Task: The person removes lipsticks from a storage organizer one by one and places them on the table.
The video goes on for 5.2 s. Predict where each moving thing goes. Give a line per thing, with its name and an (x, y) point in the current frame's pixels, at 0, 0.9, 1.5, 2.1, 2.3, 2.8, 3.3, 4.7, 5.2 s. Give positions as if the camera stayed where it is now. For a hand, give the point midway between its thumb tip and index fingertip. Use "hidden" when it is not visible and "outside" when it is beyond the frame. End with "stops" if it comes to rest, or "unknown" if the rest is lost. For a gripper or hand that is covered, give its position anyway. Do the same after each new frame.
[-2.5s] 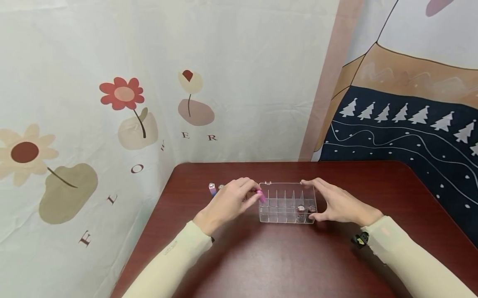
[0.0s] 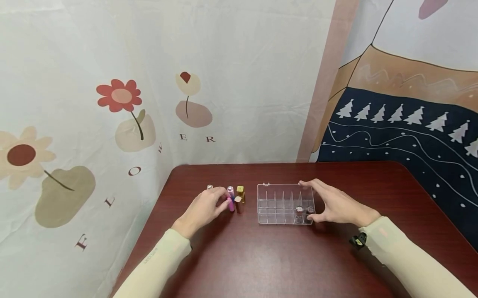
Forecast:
left hand: (223, 201) (228, 194) (257, 196) (276, 202) (281, 204) (289, 204) (296, 208) stops

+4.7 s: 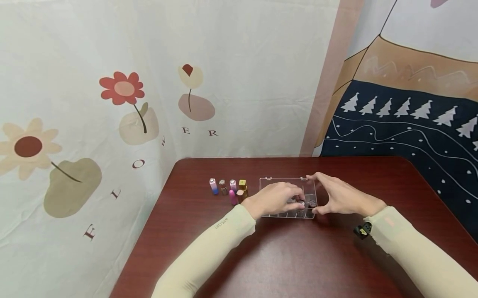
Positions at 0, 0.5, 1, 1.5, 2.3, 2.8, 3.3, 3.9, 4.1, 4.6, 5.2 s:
silver-capped clear lipstick: (301, 204) (301, 202) (300, 200) (294, 199) (279, 195) (269, 192) (258, 188) (245, 184) (240, 184) (230, 183) (218, 184)
left hand: (297, 206) (297, 203) (295, 200) (289, 196) (273, 193) (262, 189) (250, 186) (236, 182) (232, 181) (222, 180) (210, 181)

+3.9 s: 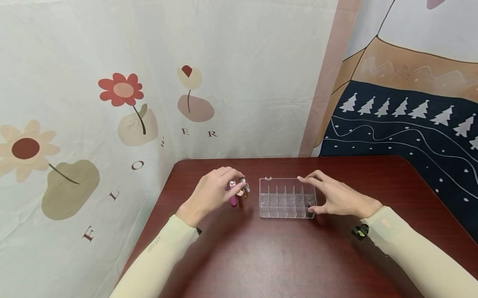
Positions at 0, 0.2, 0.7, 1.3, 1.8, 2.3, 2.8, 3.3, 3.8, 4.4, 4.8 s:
silver-capped clear lipstick: (245, 185) (240, 184) (230, 183) (218, 184) (219, 192) (222, 196) stops
left hand: (236, 182) (232, 181) (222, 181) (210, 182) (211, 189) (214, 193) (215, 193) (214, 193) (214, 192) (215, 185) (224, 186)

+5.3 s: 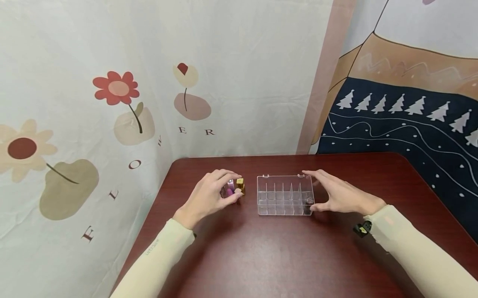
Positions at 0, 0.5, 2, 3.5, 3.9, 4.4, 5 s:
black lipstick with clear cap: (308, 204) (308, 204) (308, 204) (309, 203) (308, 201) (309, 198) (302, 195)
left hand: (234, 186) (251, 190) (293, 197) (305, 202) (304, 199) (304, 194) (296, 191)

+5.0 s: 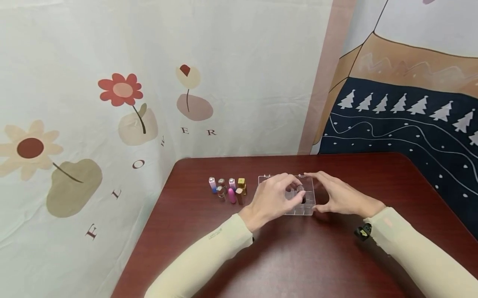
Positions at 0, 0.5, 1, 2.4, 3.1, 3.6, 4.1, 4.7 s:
black lipstick with clear cap: (302, 195) (288, 195) (276, 195) (238, 196) (222, 194) (211, 191) stops
left hand: (296, 190) (281, 192) (268, 191) (229, 193) (213, 192) (202, 189) stops

